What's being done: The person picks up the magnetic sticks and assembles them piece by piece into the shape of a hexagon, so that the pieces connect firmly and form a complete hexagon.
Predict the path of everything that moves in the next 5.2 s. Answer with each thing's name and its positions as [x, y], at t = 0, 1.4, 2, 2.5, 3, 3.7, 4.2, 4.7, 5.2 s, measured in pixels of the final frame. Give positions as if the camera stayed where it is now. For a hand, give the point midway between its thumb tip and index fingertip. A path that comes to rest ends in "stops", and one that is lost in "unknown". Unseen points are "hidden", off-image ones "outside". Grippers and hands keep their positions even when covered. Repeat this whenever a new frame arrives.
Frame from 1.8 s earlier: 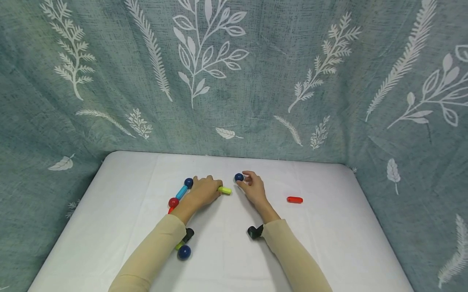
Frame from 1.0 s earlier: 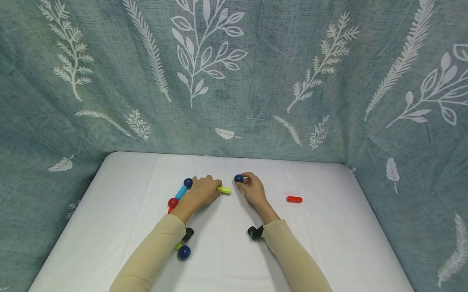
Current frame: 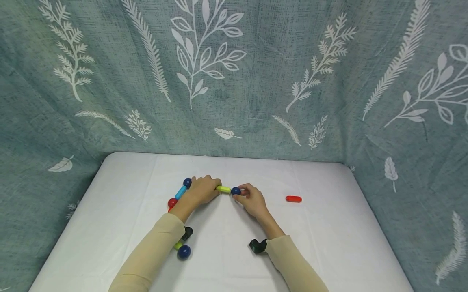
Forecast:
red magnetic stick: [293, 199] [293, 199] [294, 199] [294, 201] [285, 200] [259, 202] [245, 201] [242, 202] [241, 201]
left hand: [227, 188] [227, 188] [226, 188] [227, 188] [227, 188] [227, 188] [226, 188] [226, 189] [215, 215]
right hand: [241, 190] [275, 194] [295, 194] [298, 199] [289, 199] [262, 201] [250, 201] stops

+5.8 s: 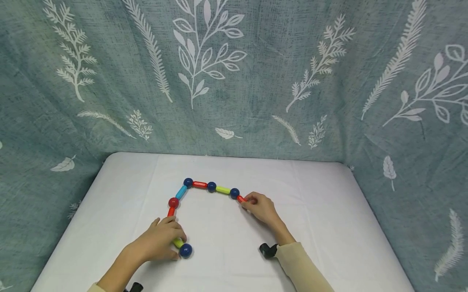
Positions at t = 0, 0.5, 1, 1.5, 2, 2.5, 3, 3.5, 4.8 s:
dark blue magnetic ball: [235, 193] [235, 193] [235, 196] [232, 199] [232, 198] [230, 202] [229, 204] [229, 204] [246, 202]
red magnetic stick: [242, 200] [241, 200] [241, 203] [239, 210] [237, 210] [232, 214] [229, 217] [228, 217] [242, 214]
multicolored magnetic stick-and-ball chain: [181, 192] [181, 192] [183, 194] [183, 197] [184, 199] [183, 200] [183, 200] [183, 196] [197, 198]
left hand: [190, 247] [194, 240] [210, 237] [220, 236] [227, 237] [229, 234] [230, 230] [205, 207] [205, 201]
right hand: [248, 200] [247, 201] [247, 203] [244, 208] [242, 209] [238, 213] [236, 216] [238, 209] [250, 199]

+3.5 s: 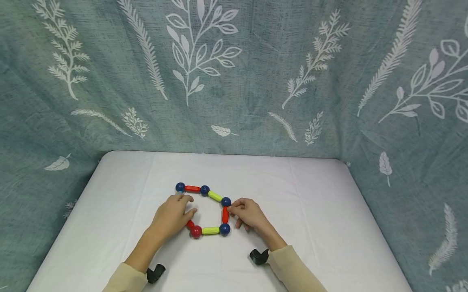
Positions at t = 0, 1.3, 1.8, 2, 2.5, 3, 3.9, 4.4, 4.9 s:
dark blue magnetic ball: [226, 202] [243, 199] [256, 199] [259, 202] [259, 202] [259, 200] [257, 197] stops
red magnetic stick: [225, 215] [239, 212] [251, 211] [253, 213] [253, 214] [253, 212] [251, 208] stops
multicolored magnetic stick-and-ball chain: [180, 194] [194, 196] [206, 196] [209, 196] [210, 194] [212, 193] [213, 187] stops
left hand: [202, 205] [202, 199] [213, 198] [216, 197] [217, 197] [218, 195] [215, 194] stops
right hand: [234, 206] [247, 197] [259, 197] [262, 199] [254, 196] [255, 192] [261, 194] stops

